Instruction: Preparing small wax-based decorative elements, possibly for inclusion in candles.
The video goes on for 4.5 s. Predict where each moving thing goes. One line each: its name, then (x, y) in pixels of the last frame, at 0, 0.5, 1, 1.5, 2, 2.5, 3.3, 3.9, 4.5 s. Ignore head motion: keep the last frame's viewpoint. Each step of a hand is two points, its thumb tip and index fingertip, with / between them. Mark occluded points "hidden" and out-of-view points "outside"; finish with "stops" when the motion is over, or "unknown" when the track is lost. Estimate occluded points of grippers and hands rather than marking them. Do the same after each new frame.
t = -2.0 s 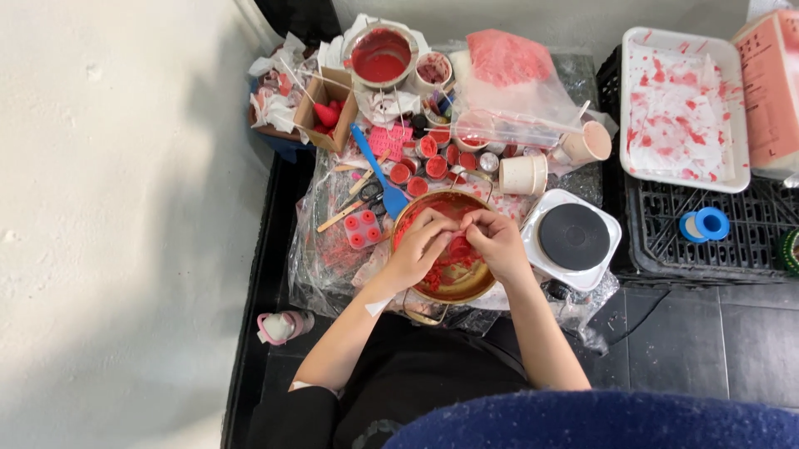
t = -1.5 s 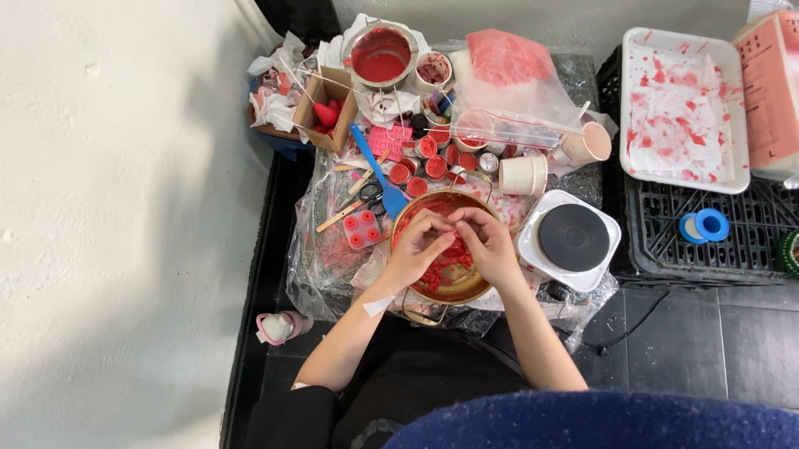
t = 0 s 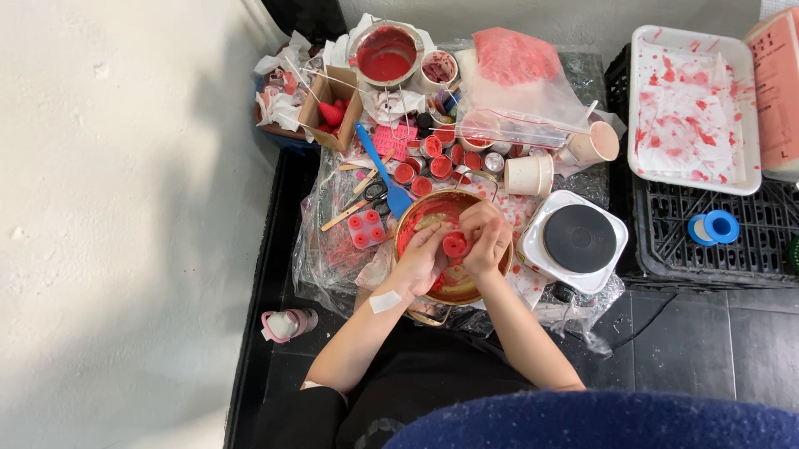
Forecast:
small pink silicone mold: (456, 247) (468, 237) (477, 229) (454, 205) (455, 211) (456, 210) (461, 207) (464, 207) (468, 215)
red wax strawberry: (454, 243) (462, 235) (470, 225) (445, 201) (447, 203) (447, 202) (451, 219) (455, 221) (439, 210)
left hand: (444, 227)/(454, 226) (451, 221)/(461, 220) (461, 227)/(473, 219) (446, 213)/(445, 191) (451, 211)/(448, 194) (454, 214)/(446, 190) (463, 231)/(452, 205) (462, 234)/(451, 213) (446, 224)/(421, 194)
right hand: (496, 219)/(467, 235) (524, 213)/(482, 229) (540, 198)/(496, 221) (457, 216)/(455, 191) (461, 212)/(465, 198) (460, 214)/(468, 208) (473, 214)/(473, 213) (480, 208)/(477, 204) (481, 204)/(474, 192)

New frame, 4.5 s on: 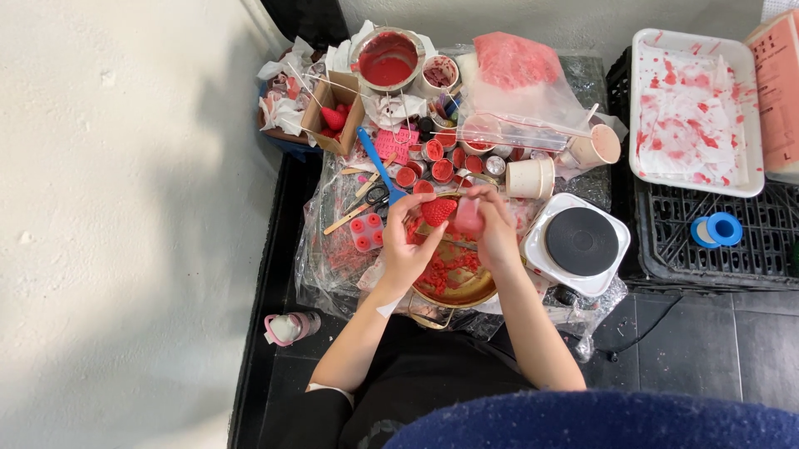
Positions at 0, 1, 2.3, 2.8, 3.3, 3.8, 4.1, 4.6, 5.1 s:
small pink silicone mold: (468, 216) (463, 230) (378, 188) (369, 217) stops
red wax strawberry: (438, 211) (452, 206) (326, 213) (345, 215) (358, 215) (324, 211) (327, 211) (345, 209) (347, 209)
left hand: (445, 225)/(421, 195) (449, 221)/(441, 203) (347, 214)/(345, 200) (369, 211)/(367, 195) (382, 215)/(376, 195) (358, 215)/(341, 188) (351, 209)/(337, 195) (367, 211)/(350, 192) (369, 210)/(351, 194)
right hand: (480, 205)/(474, 193) (468, 203)/(451, 198) (397, 199)/(394, 180) (446, 189)/(457, 183) (451, 231)/(462, 227) (438, 242)/(441, 235) (450, 236)/(458, 233) (477, 196)/(486, 166) (464, 202)/(482, 172)

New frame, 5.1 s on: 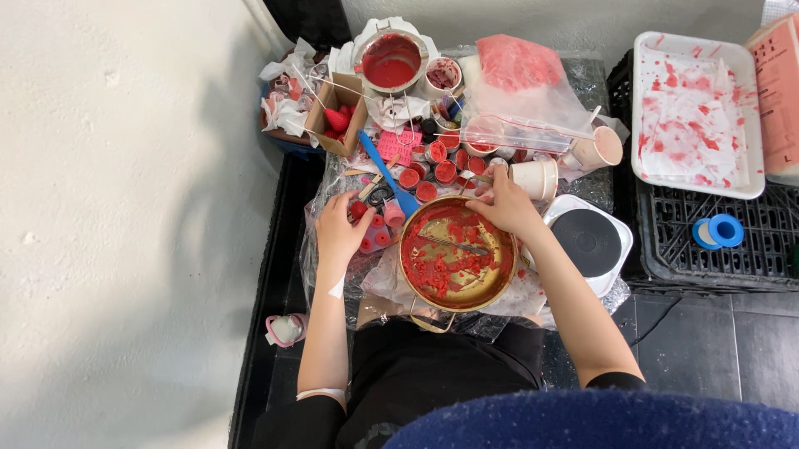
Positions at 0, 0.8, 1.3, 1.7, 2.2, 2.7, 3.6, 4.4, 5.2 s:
red wax strawberry: (357, 210) (263, 293) stops
gold two-handled pan with red wax scraps: (457, 253) (517, 221) (522, 190) (537, 149) (499, 124) (671, 150) stops
steel melting pot with red wax: (391, 62) (391, 62) (391, 62) (391, 62) (391, 62) (391, 62) (386, 139) (380, 109) (465, 259)
left hand: (374, 211)/(356, 194) (438, 250)/(447, 232) (438, 212)/(439, 179) (463, 180)/(453, 147) (455, 161)/(417, 146) (453, 160)/(436, 129) (403, 194)/(386, 191) (384, 185)/(372, 177) (409, 304)/(405, 290)
right hand: (469, 204)/(487, 174) (564, 189)/(589, 175) (571, 163)/(598, 158) (587, 148)/(617, 148) (547, 136)/(577, 132) (581, 134)/(607, 126) (391, 150)/(395, 146) (430, 106)/(432, 106) (477, 251)/(472, 240)

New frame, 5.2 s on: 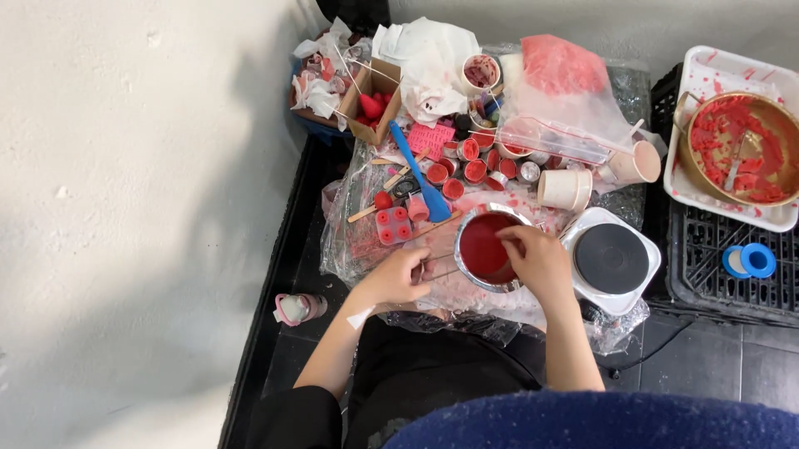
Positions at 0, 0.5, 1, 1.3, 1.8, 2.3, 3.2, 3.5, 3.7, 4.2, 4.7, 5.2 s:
red wax strawberry: (382, 200) (392, 199) (402, 178) (540, 222) (574, 216) (566, 212) (589, 198) (591, 199) (594, 200) (544, 229) (551, 219) (553, 213)
black-handled scissors: (406, 188) (406, 188) (406, 188) (406, 188) (406, 188) (405, 183) (404, 172) (398, 169) (377, 171) (499, 210) (500, 203) (511, 211)
left hand: (429, 288)/(426, 273) (397, 204)/(384, 182) (397, 183)/(380, 166) (503, 245)/(495, 204) (409, 189)/(405, 176) (404, 200)/(398, 198) (401, 181)/(405, 166) (387, 171)/(396, 163) (376, 179)/(386, 169) (489, 248)/(500, 242) (500, 256)/(504, 226) (510, 234)/(493, 210)
right hand: (504, 240)/(500, 229) (499, 248)/(489, 223) (518, 252)/(500, 215) (493, 260)/(504, 216) (533, 242)/(526, 212) (526, 244)/(532, 211) (527, 240)/(542, 206) (534, 238)/(545, 206) (538, 236)/(548, 205) (531, 213)/(501, 214) (494, 217)/(504, 212) (518, 214)/(513, 205)

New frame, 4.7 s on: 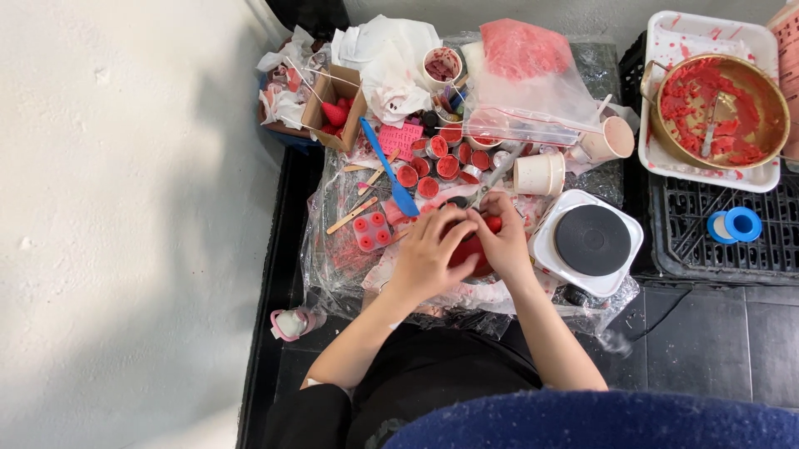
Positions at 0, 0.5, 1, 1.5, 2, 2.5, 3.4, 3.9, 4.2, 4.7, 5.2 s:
red wax strawberry: (492, 223) (477, 221) (454, 217) (445, 212) (458, 208) (460, 207) (465, 210) stops
black-handled scissors: (469, 201) (483, 207) (475, 217) (505, 232) (514, 220) (533, 227) (516, 250) (502, 249) (501, 248) (507, 252) (504, 257)
left hand: (474, 255)/(472, 225) (481, 232)/(458, 210) (453, 234)/(461, 205) (429, 207)/(442, 199) (452, 207)/(451, 196) (458, 217)/(457, 192) (462, 218)/(468, 195) (464, 221)/(470, 197) (465, 222)/(470, 196) (468, 229)/(470, 199) (471, 232)/(471, 198)
right hand: (468, 214)/(478, 208) (492, 208)/(486, 200) (486, 213)/(462, 196) (513, 244)/(501, 226) (516, 226)/(513, 214) (545, 262)/(528, 216) (501, 272)/(512, 234) (492, 279)/(503, 243) (492, 279)/(501, 244) (497, 281)/(508, 248) (491, 290)/(497, 250)

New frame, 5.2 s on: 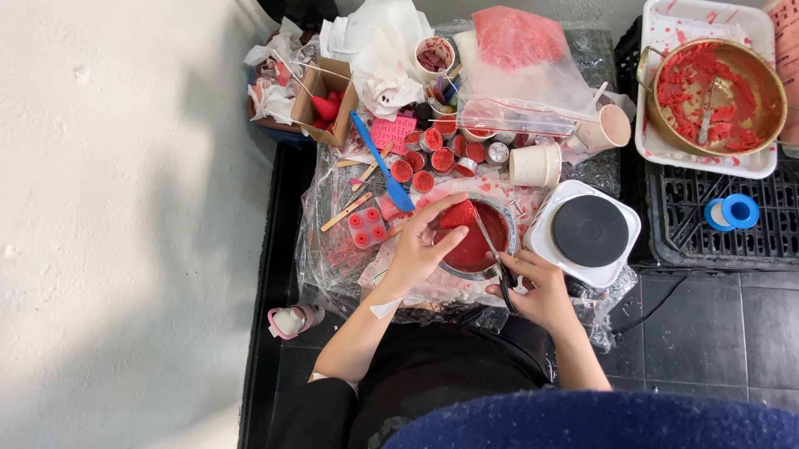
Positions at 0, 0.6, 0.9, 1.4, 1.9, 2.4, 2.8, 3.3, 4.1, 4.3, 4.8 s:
left hand: (464, 233)/(464, 198) (460, 231)/(460, 201) (463, 233)/(460, 201) (461, 233)/(461, 202) (463, 236)/(462, 208) (461, 235)/(455, 200) (458, 236)/(458, 206) (463, 234)/(461, 208) (457, 236)/(456, 208) (452, 233)/(460, 213) (452, 228)/(462, 220)
right hand: (485, 291)/(491, 250) (480, 299)/(485, 256) (481, 294)/(488, 257) (477, 295)/(484, 256) (476, 295)/(481, 262) (476, 292)/(482, 262) (475, 292)/(481, 259) (474, 292)/(484, 262) (475, 296)/(487, 267) (477, 296)/(489, 270) (479, 299)/(490, 279)

